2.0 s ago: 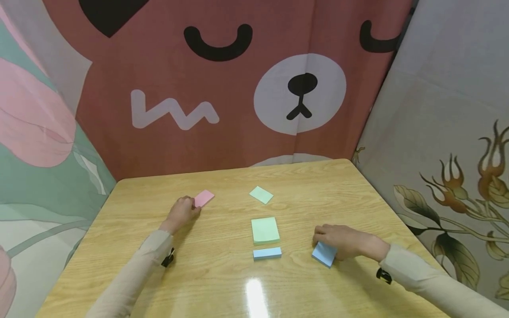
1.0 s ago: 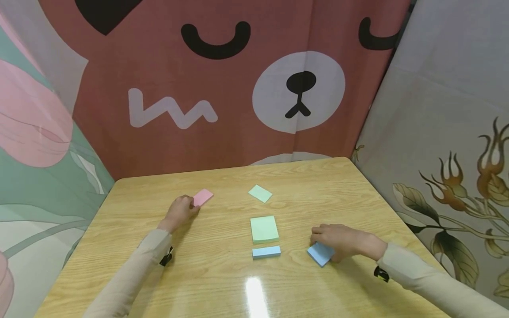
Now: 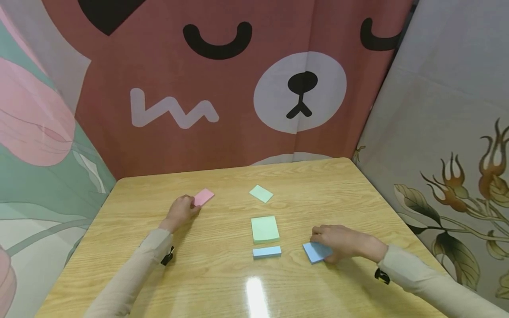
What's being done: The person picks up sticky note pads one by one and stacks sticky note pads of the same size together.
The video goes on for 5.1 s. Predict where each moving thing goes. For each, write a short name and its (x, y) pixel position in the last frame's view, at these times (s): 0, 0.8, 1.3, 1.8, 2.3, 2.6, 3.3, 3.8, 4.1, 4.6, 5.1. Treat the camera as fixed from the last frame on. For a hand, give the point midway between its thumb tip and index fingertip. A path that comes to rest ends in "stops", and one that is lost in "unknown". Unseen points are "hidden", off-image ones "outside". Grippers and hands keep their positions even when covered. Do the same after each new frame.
blue rectangular sticky note pad: (318, 251) (315, 245) (311, 237) (307, 234) (302, 231) (300, 228) (297, 222) (294, 220) (291, 219) (287, 216) (281, 216)
right hand: (320, 253) (315, 247) (311, 239) (306, 237) (302, 232) (300, 230) (298, 224) (294, 222) (292, 222) (288, 219) (283, 218)

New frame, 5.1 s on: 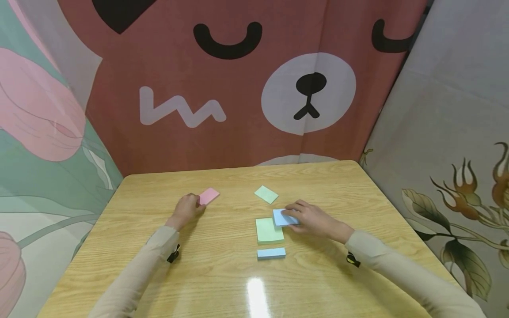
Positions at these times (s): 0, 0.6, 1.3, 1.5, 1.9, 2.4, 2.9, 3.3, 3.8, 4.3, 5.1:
blue rectangular sticky note pad: (286, 217) (279, 214) (272, 210) (271, 209) (269, 208) stops
right hand: (288, 220) (279, 217) (273, 212) (272, 211) (269, 211) (268, 211) (267, 211) (267, 211) (266, 211) (266, 210) (265, 205)

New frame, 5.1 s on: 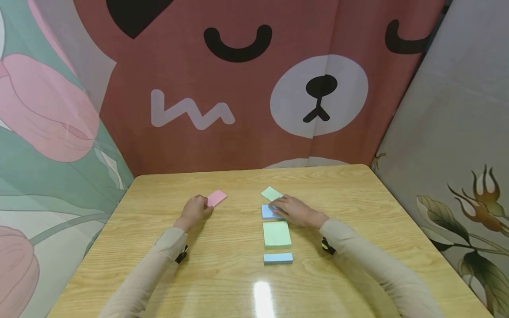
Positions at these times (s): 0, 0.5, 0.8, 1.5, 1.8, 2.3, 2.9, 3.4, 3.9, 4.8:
right hand: (273, 209) (275, 207) (276, 203) (275, 199) (274, 202) (278, 212) stops

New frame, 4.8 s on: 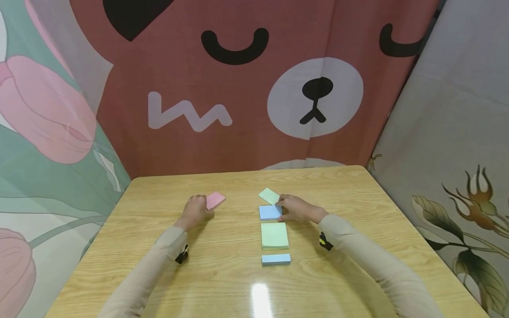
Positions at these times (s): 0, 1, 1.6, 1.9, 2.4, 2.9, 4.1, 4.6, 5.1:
pink sticky note pad: (214, 201) (226, 198) (234, 199) (237, 200) (242, 200) (249, 203) (265, 209) stops
left hand: (209, 209) (223, 207) (230, 206) (233, 207) (239, 208) (246, 209) (260, 216) stops

